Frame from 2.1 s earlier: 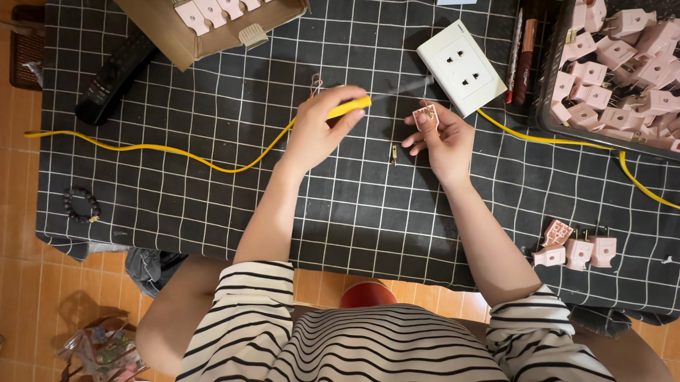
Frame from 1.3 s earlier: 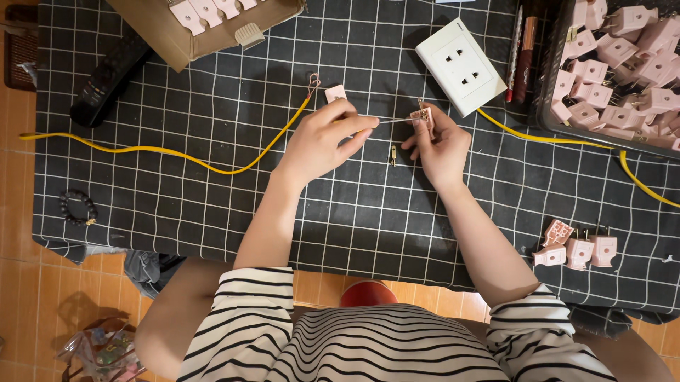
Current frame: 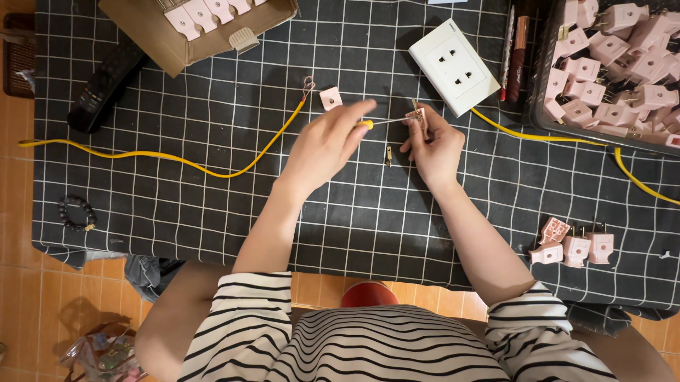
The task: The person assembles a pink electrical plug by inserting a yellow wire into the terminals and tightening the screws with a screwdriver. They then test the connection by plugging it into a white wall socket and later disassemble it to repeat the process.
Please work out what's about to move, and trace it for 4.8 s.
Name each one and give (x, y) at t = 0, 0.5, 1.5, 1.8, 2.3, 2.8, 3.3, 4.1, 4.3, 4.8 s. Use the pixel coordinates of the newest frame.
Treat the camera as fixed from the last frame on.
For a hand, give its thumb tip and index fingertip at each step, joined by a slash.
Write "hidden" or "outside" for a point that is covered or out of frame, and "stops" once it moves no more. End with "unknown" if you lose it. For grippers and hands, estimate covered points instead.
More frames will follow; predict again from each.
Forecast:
yellow and blue screwdriver: (368, 125) (369, 128) (370, 128) (369, 125) (376, 147) (380, 161) (361, 134) (364, 144) (368, 147) (347, 85)
pink plug body: (416, 120) (417, 121) (417, 120) (415, 121) (427, 111) (423, 111) (398, 133) (395, 138) (398, 139) (412, 120)
brass plug prong: (389, 156) (389, 156) (389, 156) (389, 156) (389, 156) (392, 159) (382, 126) (386, 126) (387, 127) (403, 109)
left hand: (366, 128)/(373, 104) (368, 131)/(367, 91) (372, 131)/(368, 88) (365, 123)/(378, 101) (382, 148)/(382, 148) (382, 155)/(386, 153) (375, 130)/(382, 129) (374, 133)/(380, 136) (374, 134)/(381, 137) (352, 106)/(341, 93)
right hand: (415, 121)/(418, 107) (415, 121)/(418, 106) (413, 121)/(415, 106) (413, 119)/(412, 108) (423, 107)/(422, 97) (417, 113)/(418, 98) (388, 148)/(383, 122) (388, 149)/(379, 128) (388, 145)/(381, 128) (404, 122)/(402, 108)

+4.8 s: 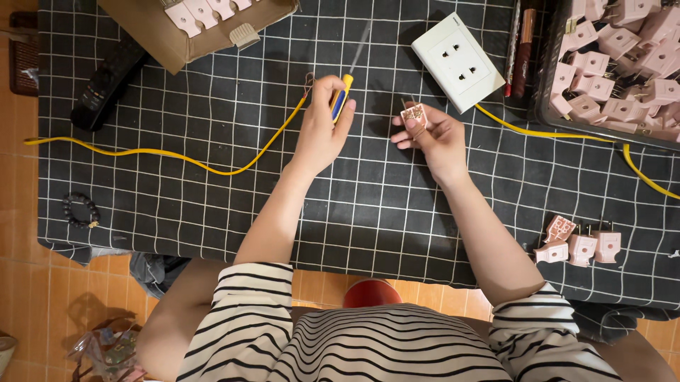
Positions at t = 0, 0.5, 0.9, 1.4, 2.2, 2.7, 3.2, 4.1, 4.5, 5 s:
yellow and blue screwdriver: (347, 82) (366, 124) (364, 123) (362, 120) (366, 123) (361, 122) (360, 120) (366, 123) (377, 130) (379, 139)
pink plug body: (414, 117) (417, 115) (416, 115) (417, 115) (415, 116) (412, 116) (412, 115) (415, 116) (430, 108) (403, 118)
pink plug cover: (332, 95) (332, 95) (332, 95) (332, 95) (332, 95) (332, 95) (332, 95) (332, 95) (332, 95) (363, 102)
brass plug prong: (405, 105) (408, 104) (407, 103) (410, 102) (408, 102) (404, 104) (405, 103) (408, 103) (426, 94) (400, 101)
left hand: (353, 103)/(341, 90) (364, 121)/(358, 120) (362, 119)/(355, 121) (362, 115)/(352, 118) (363, 127)/(360, 126) (358, 121)/(370, 104) (356, 121)/(364, 96) (360, 122)/(375, 111) (378, 129)/(375, 112) (372, 125)/(363, 92)
right hand: (406, 118)/(404, 104) (409, 116)/(410, 101) (409, 117)/(412, 100) (411, 116)/(414, 99) (409, 117)/(414, 101) (406, 119)/(409, 102) (407, 118)/(411, 102) (410, 118)/(413, 102) (426, 108)/(425, 95) (417, 117)/(397, 104)

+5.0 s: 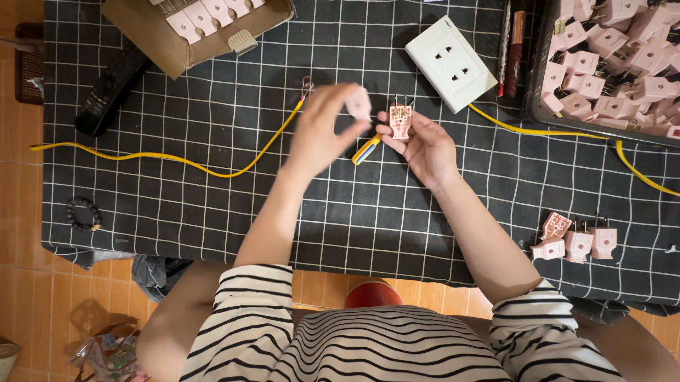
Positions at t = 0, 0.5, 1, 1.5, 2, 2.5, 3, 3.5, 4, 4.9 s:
yellow and blue screwdriver: (376, 140) (376, 140) (376, 140) (383, 141) (380, 132) (379, 131) (374, 131) (368, 131) stops
pink plug body: (399, 120) (392, 129) (407, 119) (425, 103) (426, 101) (423, 102) (419, 108) stops
pink plug cover: (359, 104) (388, 128) (405, 122) (422, 105) (422, 102) (420, 103) (414, 108) stops
left hand: (369, 127)/(359, 94) (391, 142)/(392, 117) (389, 137)/(388, 107) (372, 150)/(376, 127) (378, 138)/(375, 131) (377, 133)/(373, 132) (373, 136)/(362, 136) (371, 134)/(373, 113) (366, 134)/(381, 109) (366, 135)/(375, 116)
right hand: (413, 118)/(393, 107) (402, 127)/(386, 113) (403, 122)/(397, 110) (423, 106)/(418, 104) (414, 112)/(417, 105) (411, 113)/(415, 106) (405, 116)/(415, 108) stops

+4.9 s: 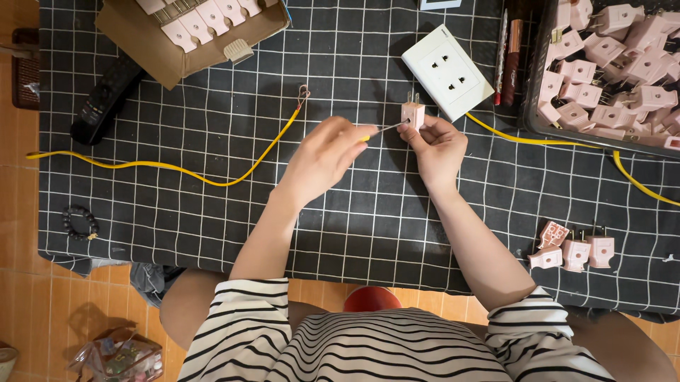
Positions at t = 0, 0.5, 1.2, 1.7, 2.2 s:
left hand: (363, 145)/(373, 126) (357, 133)/(358, 100) (357, 139)/(364, 111) (352, 134)/(358, 101) (351, 135)/(366, 116)

